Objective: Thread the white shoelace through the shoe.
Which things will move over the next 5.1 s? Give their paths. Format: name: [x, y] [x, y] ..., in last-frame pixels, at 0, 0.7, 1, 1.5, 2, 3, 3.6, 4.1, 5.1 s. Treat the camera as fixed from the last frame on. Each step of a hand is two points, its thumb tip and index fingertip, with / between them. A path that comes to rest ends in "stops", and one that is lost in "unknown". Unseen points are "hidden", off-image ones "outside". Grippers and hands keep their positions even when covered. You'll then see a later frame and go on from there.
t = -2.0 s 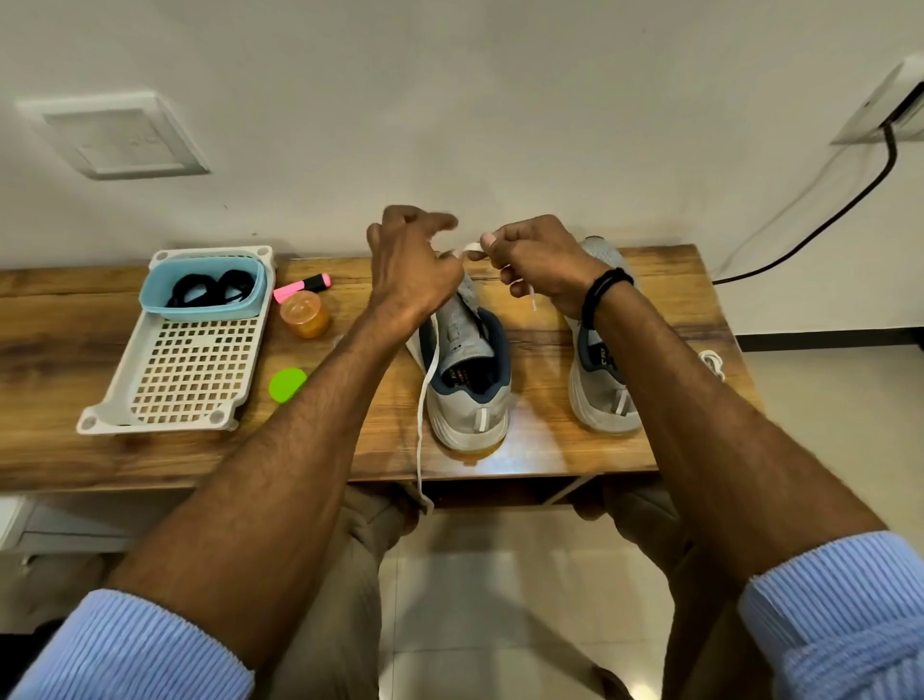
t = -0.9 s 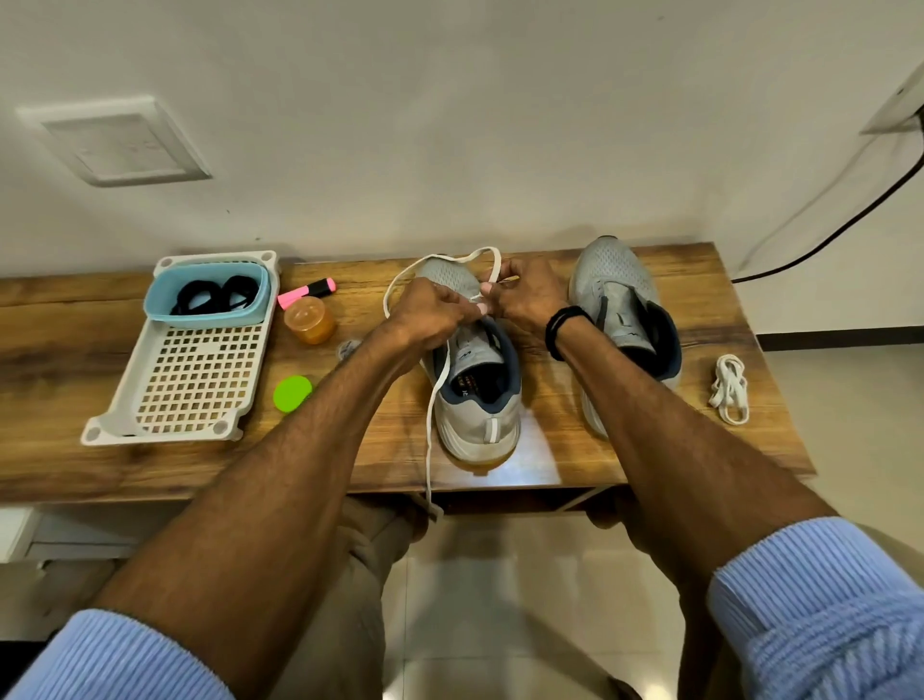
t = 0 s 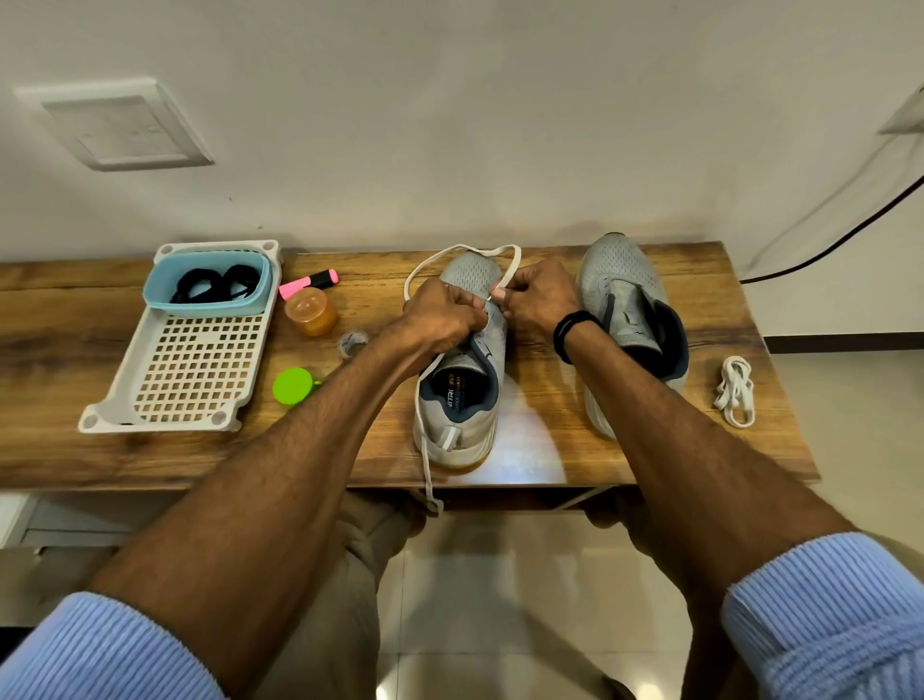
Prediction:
loose white shoelace: [456, 248] [455, 248] [449, 248] [443, 250] [446, 247] [432, 248] stops
left hand: [481, 326]/[483, 315] [481, 320]/[481, 316] [479, 314]/[483, 317] [509, 310]/[492, 321] [477, 315]/[475, 309] [478, 317]/[482, 310] [471, 311]/[479, 306] stops
right hand: [493, 292]/[495, 291] [498, 294]/[501, 298] [504, 286]/[502, 294] [496, 305]/[487, 304] [494, 293]/[496, 295] [493, 288]/[486, 272] [490, 291]/[485, 273] [498, 285]/[496, 284] [490, 287]/[485, 280]

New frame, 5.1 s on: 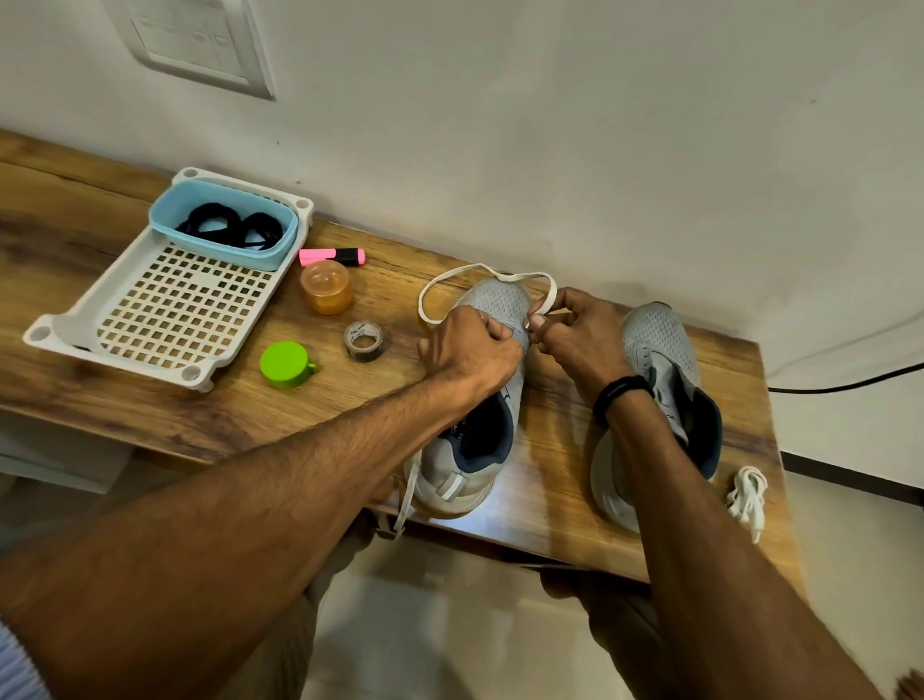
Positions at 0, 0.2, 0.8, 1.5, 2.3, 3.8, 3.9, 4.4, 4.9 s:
loose white shoelace: [476, 266] [477, 265] [476, 265] [480, 266] [473, 269] [472, 268] [470, 268] [489, 323] [495, 320]
left hand: [510, 339]/[513, 340] [509, 335]/[509, 341] [507, 342]/[510, 339] [511, 335]/[512, 341] [504, 333]/[505, 332] [513, 337]/[509, 339] [507, 340]/[503, 343] [492, 327]/[487, 324] [500, 329]/[500, 325]
right hand: [529, 321]/[527, 313] [524, 320]/[518, 321] [533, 325]/[532, 336] [526, 328]/[528, 334] [531, 332]/[525, 338] [529, 346]/[517, 343] [521, 344]/[515, 351] [517, 334]/[521, 347] [526, 340]/[524, 346]

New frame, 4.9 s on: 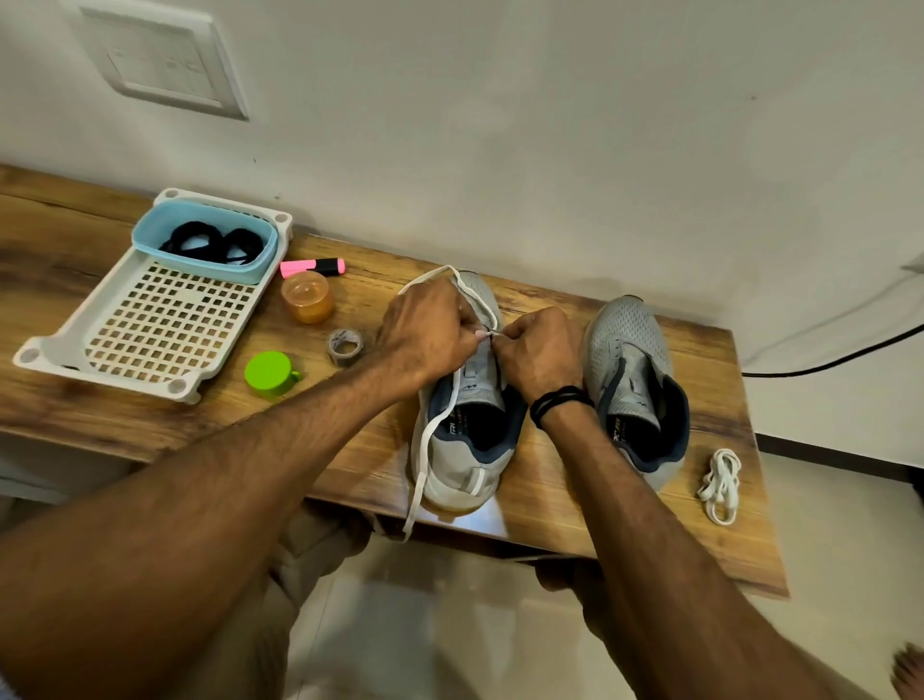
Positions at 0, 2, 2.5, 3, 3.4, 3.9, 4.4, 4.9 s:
grey sneaker with navy lining: [466, 390] [481, 371] [475, 375] [476, 373] [473, 375] [473, 378] [470, 380] [481, 378]
loose white shoelace: [474, 320] hidden hidden [494, 364] [494, 364] [482, 319] [475, 328] [486, 310]
right hand: [501, 337]/[500, 344] [533, 332]/[520, 333] [526, 335]/[512, 330] [524, 337]/[512, 340] [517, 341]/[506, 349] [491, 303]/[492, 294] [493, 298]/[495, 298] [487, 305]/[515, 316]

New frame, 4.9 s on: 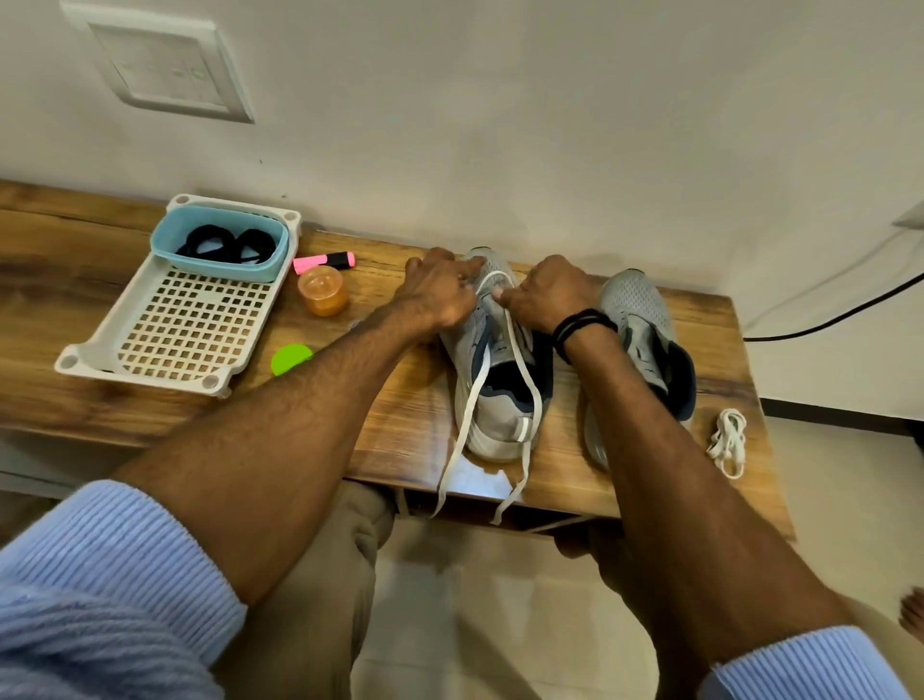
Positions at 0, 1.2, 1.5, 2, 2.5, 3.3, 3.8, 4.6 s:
loose white shoelace: [495, 292] [489, 315] [488, 318] [481, 343] [500, 329] [511, 336] [512, 337] [531, 337]
left hand: [465, 286]/[479, 260] [476, 301]/[484, 271] [480, 294]/[484, 271] [478, 290]/[481, 265] [456, 343]/[447, 330] [500, 381]/[473, 397] [497, 382]/[466, 390] [482, 380]/[461, 375]
right hand: [496, 286]/[523, 295] [493, 315]/[508, 305] [485, 328]/[500, 306] [482, 334]/[487, 307] [540, 325]/[546, 342] [515, 363]/[525, 384] [514, 364]/[525, 385] [557, 344]/[563, 370]

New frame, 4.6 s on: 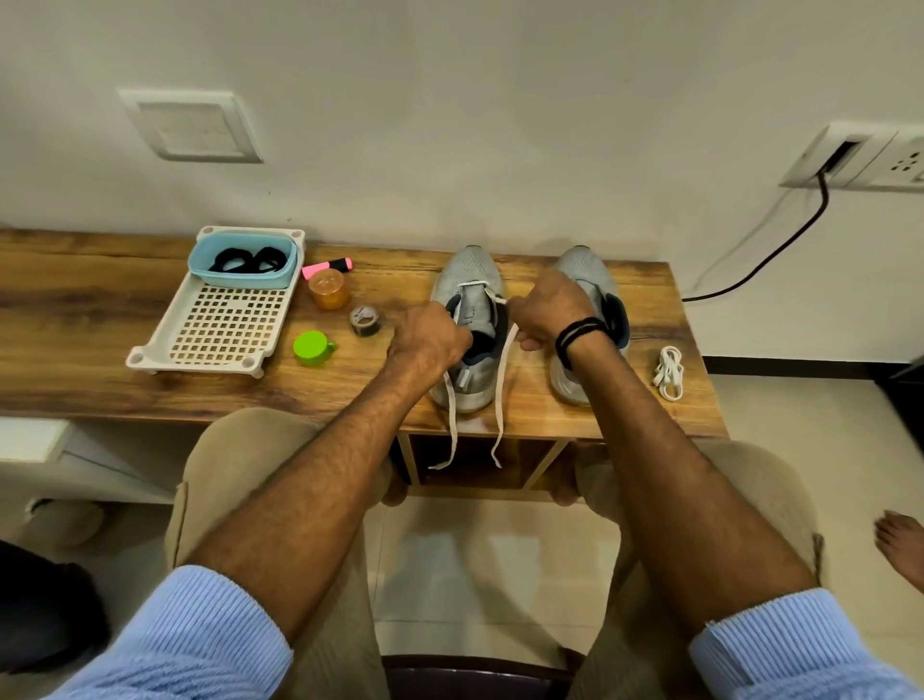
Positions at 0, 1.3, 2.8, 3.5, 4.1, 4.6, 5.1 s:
loose white shoelace: [491, 294] [482, 280] [471, 290] [457, 297] [462, 301] stops
left hand: [459, 334]/[443, 332] [445, 267]/[445, 284] [452, 296]/[462, 292] [448, 306]/[454, 290] [457, 303]/[460, 293] [462, 299]/[462, 298] [450, 307]/[460, 292]
right hand: [512, 298]/[518, 317] [502, 267]/[514, 253] [484, 287]/[481, 283] [473, 288]/[470, 291] [474, 296]/[471, 291] stops

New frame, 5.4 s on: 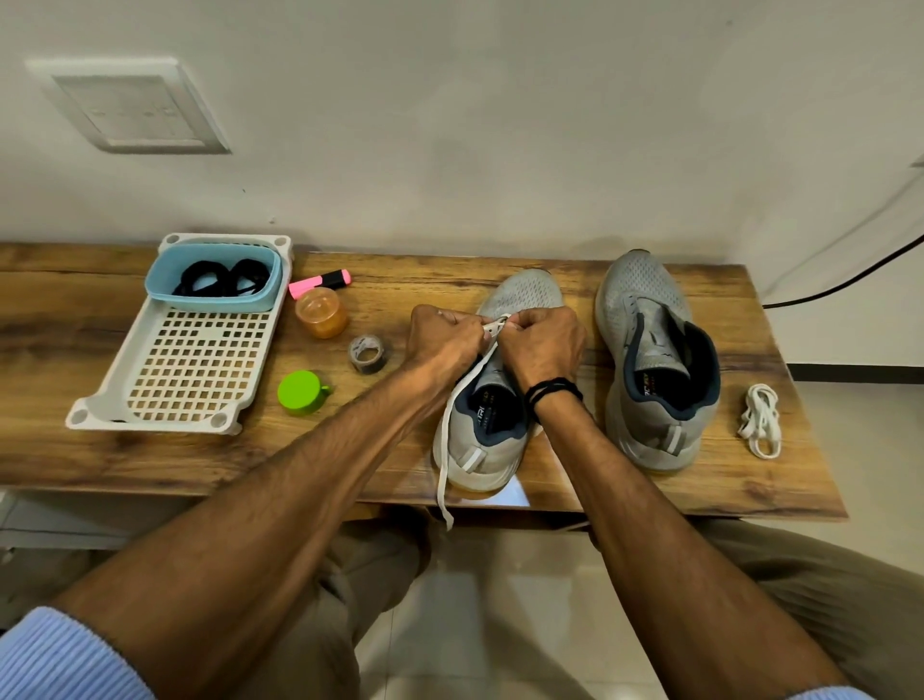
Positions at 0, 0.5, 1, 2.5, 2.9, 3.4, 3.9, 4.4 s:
left hand: [479, 336]/[486, 322] [498, 333]/[502, 326] [484, 318]/[486, 332] [383, 258]/[373, 249] [466, 304]/[464, 277] [490, 312]/[477, 312] [486, 327]/[483, 338] [486, 323]/[485, 326]
right hand: [511, 329]/[502, 324] [508, 337]/[497, 336] [508, 327]/[499, 328] [496, 342]/[571, 311] [495, 343]/[566, 310] [505, 347]/[539, 322] [528, 347]/[520, 339] [489, 351]/[513, 372]

